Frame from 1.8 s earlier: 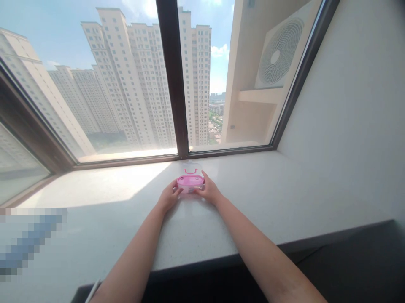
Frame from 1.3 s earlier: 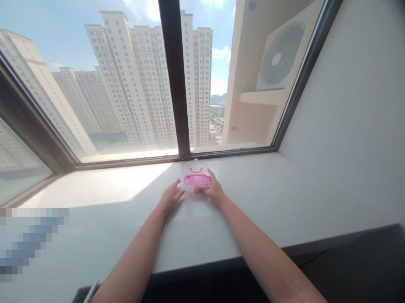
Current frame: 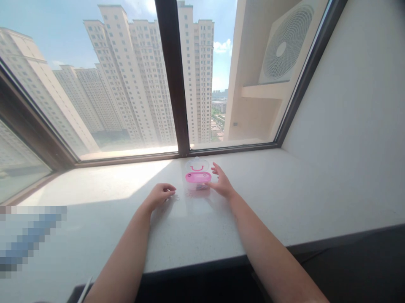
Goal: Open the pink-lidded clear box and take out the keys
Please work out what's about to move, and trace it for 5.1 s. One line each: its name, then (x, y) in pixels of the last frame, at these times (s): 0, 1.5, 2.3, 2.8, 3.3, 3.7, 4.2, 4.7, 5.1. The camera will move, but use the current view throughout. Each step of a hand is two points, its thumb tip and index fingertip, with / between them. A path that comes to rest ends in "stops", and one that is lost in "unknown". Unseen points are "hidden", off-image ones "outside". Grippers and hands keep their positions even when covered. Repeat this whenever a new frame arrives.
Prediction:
left hand: (175, 192)/(176, 191) (180, 190)/(181, 190) (186, 193)/(186, 194) stops
right hand: (208, 182)/(214, 163) (193, 199)/(192, 200) (191, 202)/(191, 200) (197, 200)/(199, 201) (197, 198)/(198, 198) (197, 199)/(198, 199) stops

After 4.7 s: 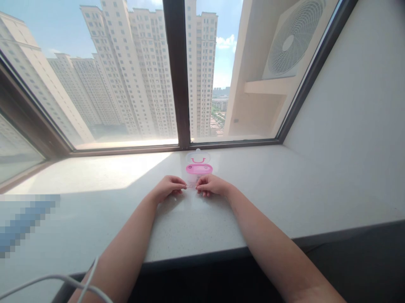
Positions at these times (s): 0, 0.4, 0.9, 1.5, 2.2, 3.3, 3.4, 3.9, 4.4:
left hand: (187, 187)/(186, 187) (187, 187)/(186, 187) (186, 186)/(185, 187) (179, 171)/(178, 172) (180, 172)/(179, 173) stops
right hand: (196, 189)/(198, 190) (194, 191)/(196, 191) (194, 192)/(195, 193) (202, 170)/(201, 172) (201, 174)/(199, 175) stops

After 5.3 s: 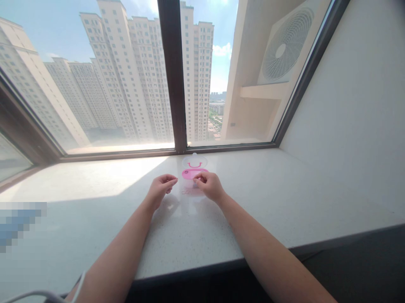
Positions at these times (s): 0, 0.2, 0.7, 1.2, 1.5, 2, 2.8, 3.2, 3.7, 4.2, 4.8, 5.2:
left hand: (178, 180)/(176, 181) (178, 180)/(177, 181) (179, 180)/(177, 182) (179, 180)/(177, 181) (180, 180)/(178, 182) (186, 186)/(185, 187) (187, 187)/(186, 189) stops
right hand: (196, 181)/(195, 183) (196, 181)/(195, 183) (196, 181)/(195, 182) (196, 181)/(195, 183) (194, 182)/(194, 183) (189, 187)/(188, 189) (188, 187)/(187, 189) (187, 188)/(184, 186) (188, 189)/(187, 190) stops

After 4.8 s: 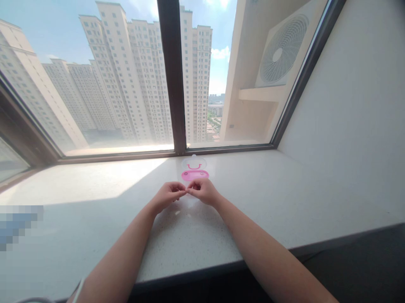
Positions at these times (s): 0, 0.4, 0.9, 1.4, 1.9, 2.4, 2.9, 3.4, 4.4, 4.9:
right hand: (187, 191)/(188, 192) (187, 192)/(188, 193) (186, 192)/(188, 193) (187, 191)/(189, 193) (187, 191)/(189, 193) (205, 173)/(206, 176) (214, 166)/(215, 169) (213, 167)/(215, 169) (250, 205)/(250, 208) (252, 220)/(251, 223)

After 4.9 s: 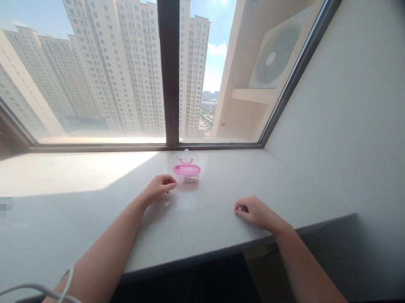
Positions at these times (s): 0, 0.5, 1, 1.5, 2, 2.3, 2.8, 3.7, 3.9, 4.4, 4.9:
left hand: (178, 185)/(177, 187) (178, 185)/(176, 187) (174, 185)/(174, 187) (172, 186)/(173, 186) (175, 187)/(175, 188) (173, 188)/(173, 189) (171, 184)/(171, 185) (176, 193)/(174, 192) (175, 192)/(174, 191) (173, 189)/(172, 189) (172, 184)/(168, 188)
right hand: (238, 212)/(237, 215) (236, 213)/(236, 215) (208, 177)/(208, 179) (196, 172)/(196, 173) (185, 178)/(184, 180) (182, 191)/(177, 187) (180, 190)/(182, 192) (186, 202)/(187, 200) (185, 199)/(183, 198) (190, 201)/(187, 201) (193, 196)/(195, 198)

